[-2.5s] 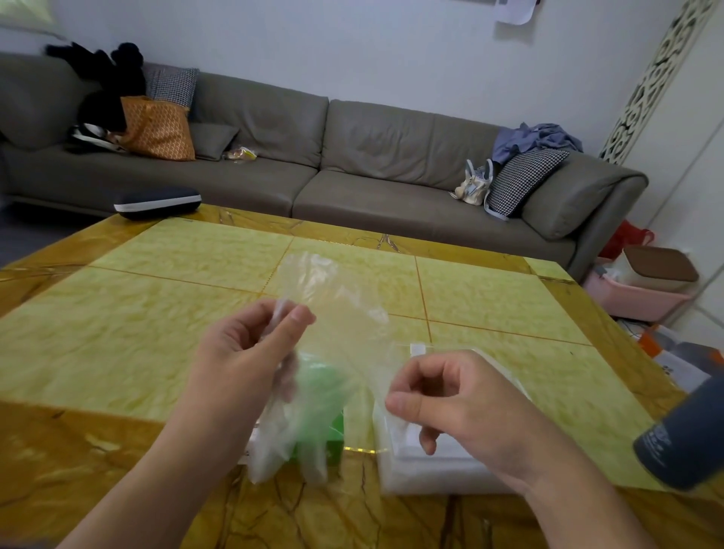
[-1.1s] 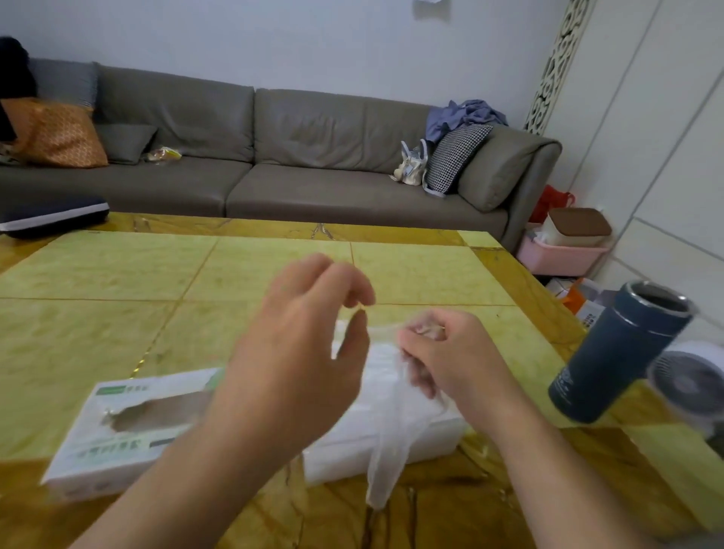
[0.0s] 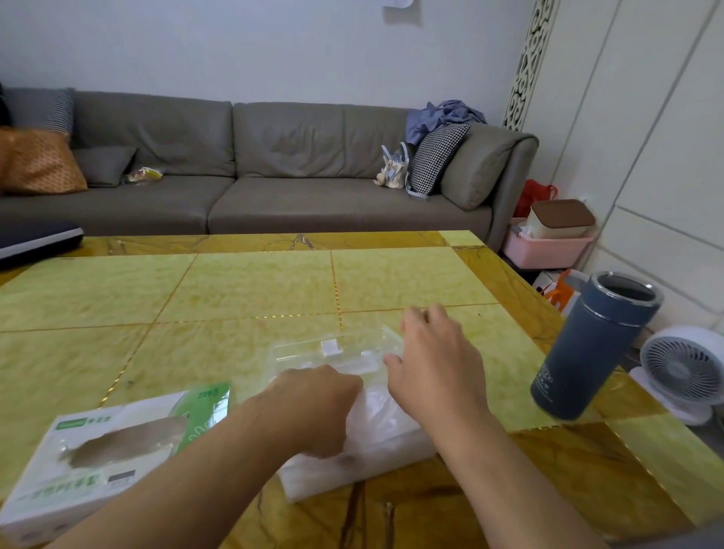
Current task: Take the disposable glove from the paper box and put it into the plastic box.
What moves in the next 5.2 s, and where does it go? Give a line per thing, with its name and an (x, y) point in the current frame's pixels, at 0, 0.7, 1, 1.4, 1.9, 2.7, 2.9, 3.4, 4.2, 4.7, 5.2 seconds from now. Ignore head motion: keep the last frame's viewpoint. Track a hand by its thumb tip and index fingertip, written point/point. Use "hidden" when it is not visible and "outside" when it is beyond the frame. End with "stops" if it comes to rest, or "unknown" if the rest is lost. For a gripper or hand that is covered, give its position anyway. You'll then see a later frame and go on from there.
clear disposable plastic glove: (371, 413) (360, 422) (361, 420) (359, 424) (365, 428) hidden hidden hidden hidden hidden hidden
clear disposable plastic glove: hidden hidden hidden hidden hidden hidden (151, 433) (137, 428) (129, 433) (90, 372) (162, 363)
left hand: (332, 425)/(348, 399) (348, 383)/(365, 372) (339, 440)/(326, 385) (333, 435)/(327, 413) (327, 420)/(326, 417) (145, 432)/(135, 470) (121, 421)/(121, 451) (127, 393)/(132, 406) (117, 402)/(109, 418) (29, 345)/(37, 322) (103, 364)/(105, 318)
right hand: (389, 350)/(400, 326) (357, 442)/(363, 415) (361, 456)/(364, 397) (352, 449)/(390, 417) (347, 421)/(379, 425) outside/(211, 482) outside/(217, 474) (198, 507)/(178, 417) (187, 511)/(169, 424) (174, 500)/(169, 423) (220, 350)/(229, 365)

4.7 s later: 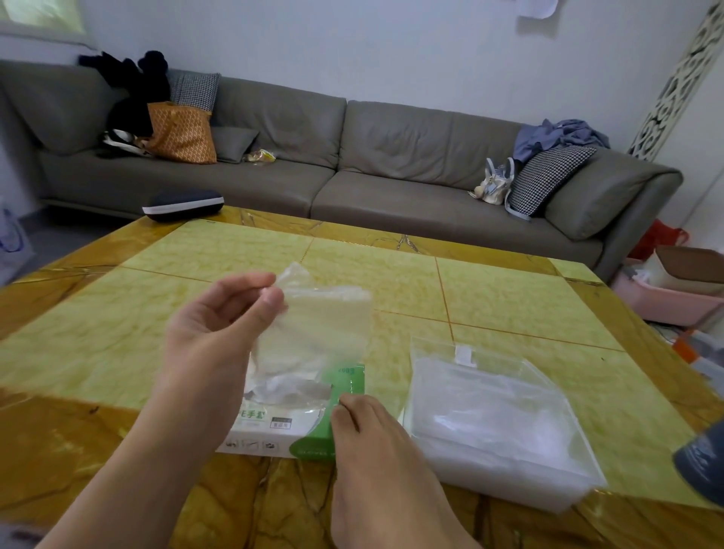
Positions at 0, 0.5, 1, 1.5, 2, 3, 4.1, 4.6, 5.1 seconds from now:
clear disposable plastic glove: (308, 334) (373, 342) (366, 378) (365, 359) (379, 385) (542, 421) (503, 429) (482, 431) (498, 440)
left hand: (275, 301)/(274, 282) (344, 333)/(332, 291) (364, 349)/(363, 353) (347, 331)/(347, 353) (350, 333)/(352, 354) (549, 385)/(555, 362) (505, 452)/(505, 413) (452, 411)/(500, 394) (447, 430)/(456, 389)
right hand: (335, 463)/(330, 392) (417, 341)/(422, 357) (396, 378)/(403, 361) (384, 382)/(392, 381) (440, 363)/(434, 372) (542, 380)/(565, 399) (523, 422)/(526, 429) (509, 465)/(498, 416) (531, 468)/(525, 412)

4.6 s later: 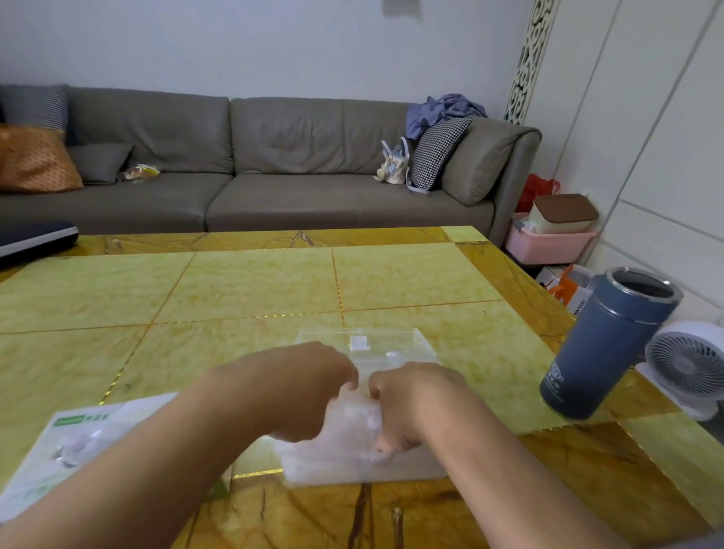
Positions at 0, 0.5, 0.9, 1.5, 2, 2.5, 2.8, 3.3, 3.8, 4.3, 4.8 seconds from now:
clear disposable plastic glove: (353, 419) (375, 422) (371, 423) (369, 423) hidden hidden hidden hidden hidden hidden hidden
clear disposable plastic glove: (88, 445) (88, 445) (88, 445) (88, 445) (88, 445) (69, 391) (46, 355) (178, 395) (161, 367) (199, 464) (245, 415)
left hand: (312, 409)/(365, 377) (316, 429)/(333, 381) (332, 435)/(330, 429) (323, 428)/(342, 406) (134, 417)/(121, 395) (71, 359)/(79, 369) (25, 329)/(71, 337) (115, 361)/(155, 326) (131, 348)/(143, 356) (188, 400)/(201, 404) (190, 396)/(187, 410)
right hand: (382, 445)/(377, 396) (404, 441)/(403, 385) (395, 448)/(406, 425) (373, 432)/(332, 391) (347, 386)/(356, 401) (138, 477)/(125, 423) (109, 454)/(157, 387) (247, 346)/(249, 339) (251, 363)/(258, 374) (229, 374)/(245, 341) (323, 334)/(321, 343)

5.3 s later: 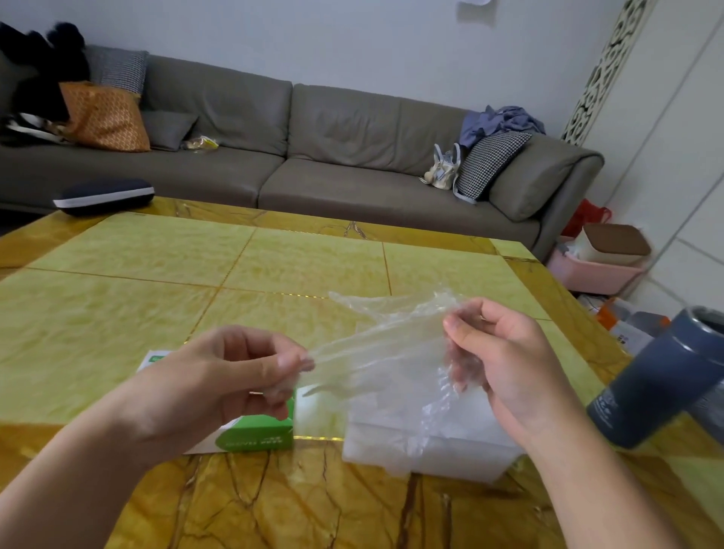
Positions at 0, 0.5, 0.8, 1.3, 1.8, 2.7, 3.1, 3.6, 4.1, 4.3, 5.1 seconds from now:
clear disposable plastic glove: (390, 362) (477, 386) (471, 393) (467, 405) (440, 405) (437, 415) (439, 411) hidden hidden hidden hidden
clear disposable plastic glove: hidden hidden hidden hidden hidden hidden hidden (234, 387) (222, 385) (200, 367) (236, 327)
left hand: (299, 360)/(303, 380) (482, 360)/(491, 330) (453, 408)/(453, 362) (439, 437)/(449, 388) (434, 434)/(448, 390) (396, 419)/(393, 397) (376, 399)/(429, 375) (226, 370)/(217, 390) (215, 360)/(220, 382) (222, 327)/(223, 318) (235, 318)/(237, 298)
right hand: (448, 326)/(448, 332) (491, 366)/(490, 372) (495, 381)/(511, 396) (497, 390)/(494, 340) (452, 415)/(456, 397) (464, 427)/(464, 430) (477, 418)/(478, 428) (309, 448)/(279, 378) (280, 462)/(255, 410) (275, 456)/(253, 394) (233, 390)/(279, 308)

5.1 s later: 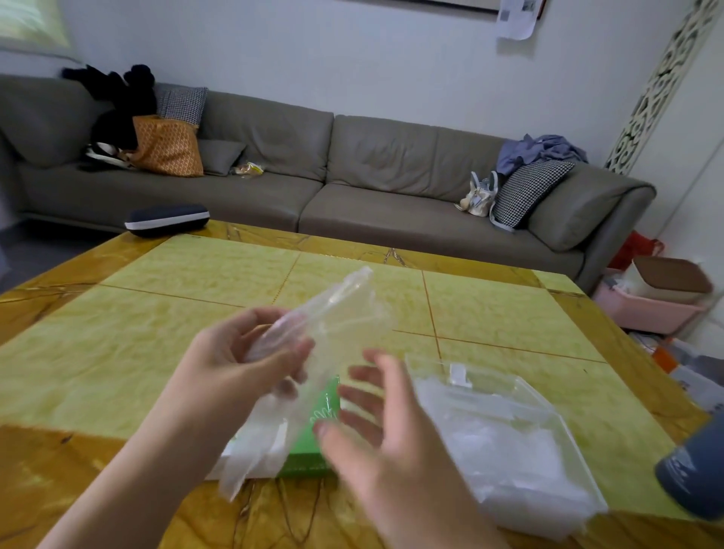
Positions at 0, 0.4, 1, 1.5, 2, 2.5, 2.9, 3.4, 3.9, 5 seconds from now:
clear disposable plastic glove: (308, 362) (384, 394) (394, 413) (429, 414) (489, 426) (518, 450) (518, 453) (491, 449) (489, 451) (502, 458)
left hand: (308, 354)/(308, 334) (386, 382)/(376, 353) (376, 375)/(372, 393) (369, 351)/(378, 369) (469, 329)/(470, 309) (519, 455)/(498, 407) (495, 477)/(492, 428) (494, 461)/(498, 409) (468, 462)/(469, 431) (433, 444)/(452, 434)
right hand: (309, 428)/(348, 346) (431, 364)/(424, 349) (428, 375)/(420, 386) (494, 369)/(481, 377) (557, 403)/(565, 431) (562, 420)/(573, 432) (569, 429)/(590, 383) (503, 467)/(496, 423) (511, 475)/(517, 421) (554, 488)/(556, 474)

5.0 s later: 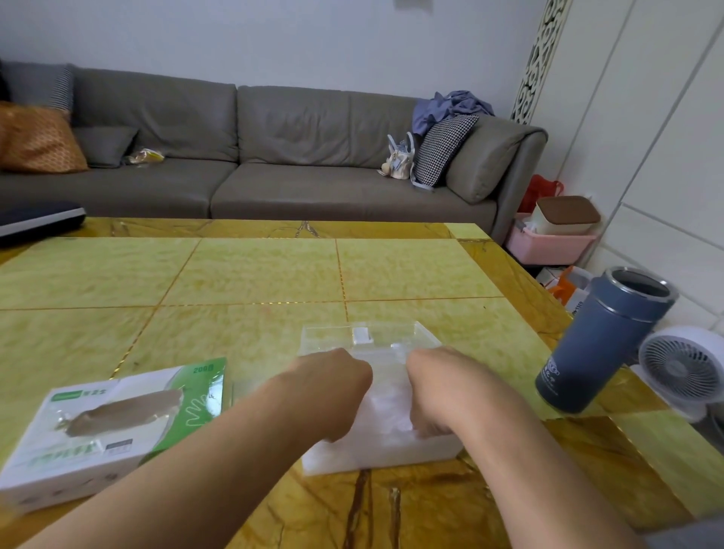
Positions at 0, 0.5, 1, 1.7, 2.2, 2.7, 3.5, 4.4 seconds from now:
clear disposable plastic glove: hidden hidden hidden hidden hidden (139, 407) (121, 367) (223, 392)
left hand: (321, 404)/(345, 390) (330, 413)/(364, 347) (357, 392)/(393, 369) (334, 398)/(369, 384) (131, 415)/(133, 433) (120, 382)/(126, 391) (97, 331)/(102, 329) (156, 323)/(200, 343)
right hand: (434, 418)/(431, 405) (421, 414)/(411, 382) (419, 418)/(408, 380) (412, 406)/(413, 421) (201, 481)/(160, 406) (190, 502)/(159, 419) (186, 476)/(162, 411) (265, 332)/(258, 332)

